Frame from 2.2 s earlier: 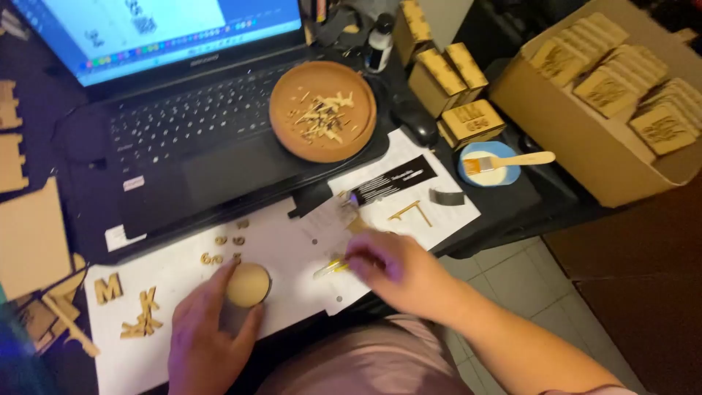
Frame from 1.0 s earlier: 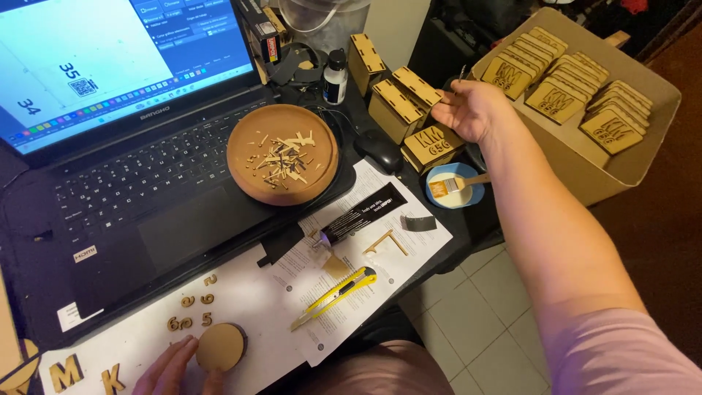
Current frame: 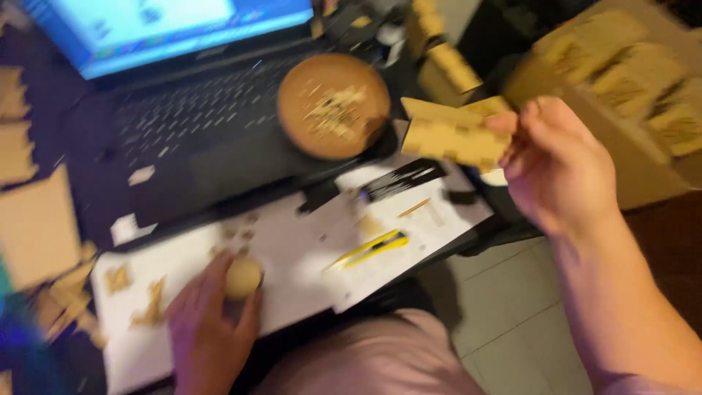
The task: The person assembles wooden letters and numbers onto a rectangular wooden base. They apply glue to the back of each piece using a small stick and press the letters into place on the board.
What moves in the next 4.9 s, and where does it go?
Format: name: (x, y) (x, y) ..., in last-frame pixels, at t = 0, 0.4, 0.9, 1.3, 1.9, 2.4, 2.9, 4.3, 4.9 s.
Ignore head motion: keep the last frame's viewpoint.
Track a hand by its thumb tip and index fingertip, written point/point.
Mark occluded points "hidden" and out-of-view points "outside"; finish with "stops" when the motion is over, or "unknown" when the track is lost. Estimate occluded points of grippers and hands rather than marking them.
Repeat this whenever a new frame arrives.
rectangular wooden base: (455, 132) (292, 292) (288, 315) (265, 324) (268, 334) (269, 335) (268, 327) (256, 295) (256, 295)
wooden letter K: (156, 293) (156, 293) (156, 293) (156, 293) (156, 293) (156, 293) (156, 293) (164, 291) (260, 297)
small wooden glue stick: hidden hidden hidden (326, 306) (322, 306) (324, 308) (316, 304) (356, 261) (313, 294)
thick round wooden disc: (241, 276) (233, 283) (232, 286) (227, 294) (238, 297) (238, 302) hidden hidden hidden
left hand: (255, 292)/(231, 257) (252, 313)/(222, 267) (245, 306)/(220, 256) (227, 318)/(223, 273) (244, 324)/(238, 285) (252, 364)/(240, 295) (283, 386)/(246, 302) (160, 308)/(159, 288) (256, 320)/(249, 283)
right hand: (524, 120)/(530, 124) (377, 298)/(377, 296) (354, 307)/(355, 308) (323, 314)/(323, 317) (324, 314)/(320, 317) (323, 316)/(320, 319) (317, 313)/(314, 317) (363, 272)/(354, 270) (318, 302)/(316, 294)

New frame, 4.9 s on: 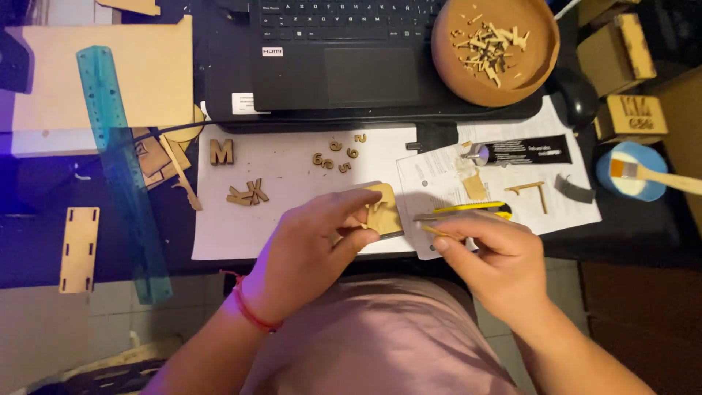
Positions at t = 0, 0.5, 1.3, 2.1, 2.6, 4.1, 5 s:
wooden letter K: (373, 214) (381, 226) (383, 234) (338, 227) (365, 221) (493, 192) (510, 222)
small wooden glue stick: (432, 229) (405, 227) (407, 228) (489, 185) (472, 169) (555, 196) (527, 211)
left hand: (372, 234)/(378, 196) (372, 242)/(386, 208) (375, 250)/(387, 216) (333, 244)/(334, 206) (364, 240)/(373, 210) (479, 208)/(493, 177) (496, 237)/(511, 205)
right hand: (436, 239)/(435, 230) (414, 234)/(409, 227) (421, 235)/(416, 231) (500, 199)/(490, 182) (489, 183)/(486, 193) (578, 208)/(561, 201) (547, 225)/(541, 213)

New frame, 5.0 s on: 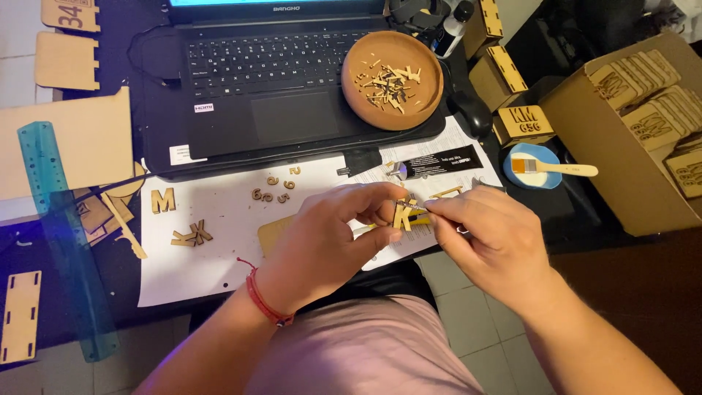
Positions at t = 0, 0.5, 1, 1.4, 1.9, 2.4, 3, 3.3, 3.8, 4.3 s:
wooden letter K: (403, 216) (406, 221) (405, 214) (407, 219) (411, 220) (410, 224) (412, 233) (415, 237) stops
small wooden glue stick: (418, 206) (419, 209) (416, 231) (418, 223) (422, 234) (430, 231) (430, 235) (435, 232) (441, 226) (437, 234)
left hand: (395, 231)/(403, 203) (397, 237)/(407, 205) (391, 232)/(401, 202) (389, 234)/(407, 206) (390, 235)/(408, 212) (392, 238)/(415, 210) (394, 249)/(419, 224) (397, 252)/(418, 227) (397, 252)/(419, 223) (407, 255)/(426, 225)
right hand: (434, 215)/(428, 206) (434, 218)/(428, 206) (434, 237)/(426, 226) (440, 231)/(431, 221) (442, 237)/(431, 229) (453, 238)/(442, 226) (451, 234)/(443, 226) (452, 235)/(448, 227) (459, 232)/(460, 229) (454, 237)/(454, 236)

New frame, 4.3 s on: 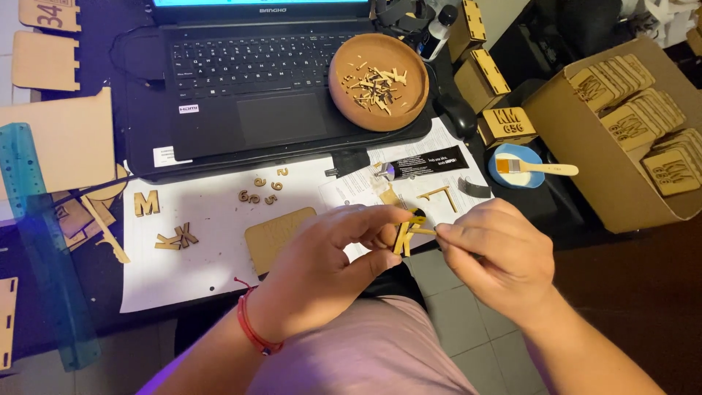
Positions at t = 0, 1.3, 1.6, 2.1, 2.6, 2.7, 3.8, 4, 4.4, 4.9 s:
rectangular wooden base: (278, 237) (278, 237) (278, 237) (278, 237) (278, 237) (278, 237) (278, 237) (278, 237) (267, 225) (268, 224)
wooden letter K: (404, 238) (416, 247) (417, 251) (414, 250) (417, 251) (418, 251) (260, 241) (265, 235) (266, 235) (272, 228)
small wooden glue stick: (423, 232) (428, 251) (436, 240) (438, 242) (441, 242) (433, 251) (385, 253) (357, 254) (325, 239) (315, 239)
left hand: (394, 252)/(412, 222) (405, 264)/(422, 230) (405, 266)/(425, 231) (403, 267)/(422, 229) (408, 270)/(423, 230) (406, 269)/(424, 233) (255, 259)/(263, 229) (260, 253)/(268, 223) (263, 254)/(266, 220) (265, 232)/(265, 230)
right hand: (440, 234)/(440, 233) (445, 252)/(445, 248) (450, 240)/(449, 237) (456, 246)/(457, 246) (452, 247)/(456, 249) (444, 255)/(449, 257) (392, 256)/(391, 253) (363, 259)/(363, 256) (328, 242)/(329, 242) (317, 240)/(320, 244)

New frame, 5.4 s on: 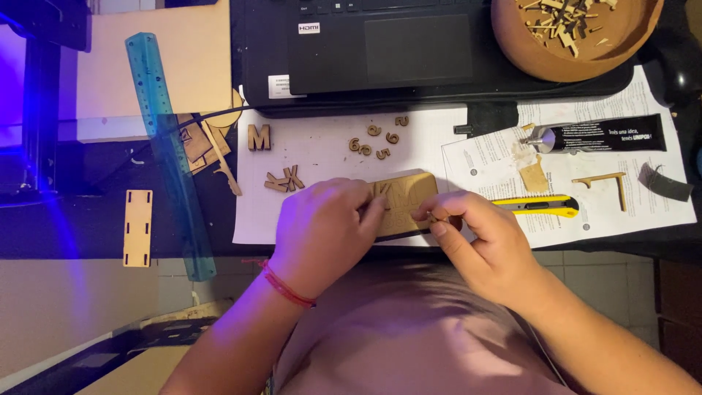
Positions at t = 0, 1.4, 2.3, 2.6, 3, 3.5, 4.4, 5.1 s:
rectangular wooden base: (399, 205) (392, 191) (391, 184) (391, 184) (392, 188) (392, 191) (394, 188) (395, 198)
wooden letter K: (380, 195) (377, 183) (376, 175) (376, 176) (374, 176) (375, 175) (376, 174) (379, 188)
small wooden glue stick: (432, 218) (407, 241) (408, 241) (406, 242) (404, 244) (405, 245) (406, 240) (430, 252)
left hand: (378, 197)/(367, 212) (363, 186)/(368, 169) (372, 187)/(372, 170) (368, 188)/(370, 171) (371, 169)/(371, 169) (373, 173)/(371, 172) (373, 180)/(373, 177) (360, 184)/(357, 177)
right hand: (435, 220)/(436, 226) (418, 224)/(416, 232) (420, 229)/(420, 232) (416, 227)/(421, 232) (412, 233)/(417, 236) (414, 230)/(423, 238) (413, 229)/(425, 236) (436, 249)/(440, 240)

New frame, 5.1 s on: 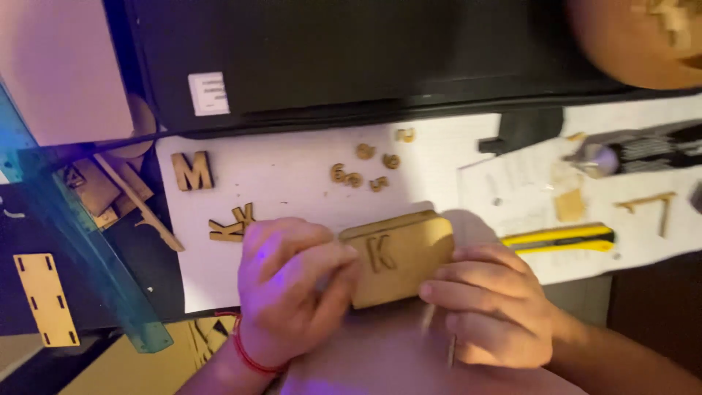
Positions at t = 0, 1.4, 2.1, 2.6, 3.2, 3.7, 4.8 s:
small wooden glue stick: (451, 349) (682, 124) (644, 181) (591, 189) (583, 181) (580, 183) (576, 176)
left hand: (354, 257)/(350, 251) (311, 262)/(317, 288) (315, 265)/(306, 293) (330, 285)/(296, 324) (333, 287)/(299, 328) (334, 290)/(297, 326) (336, 274)/(309, 313)
right hand: (460, 351)/(461, 323) (691, 142)/(672, 151) (668, 210)/(646, 196) (603, 214)/(600, 191) (598, 209)/(582, 202) (595, 208)/(590, 190) (587, 205)/(593, 194)

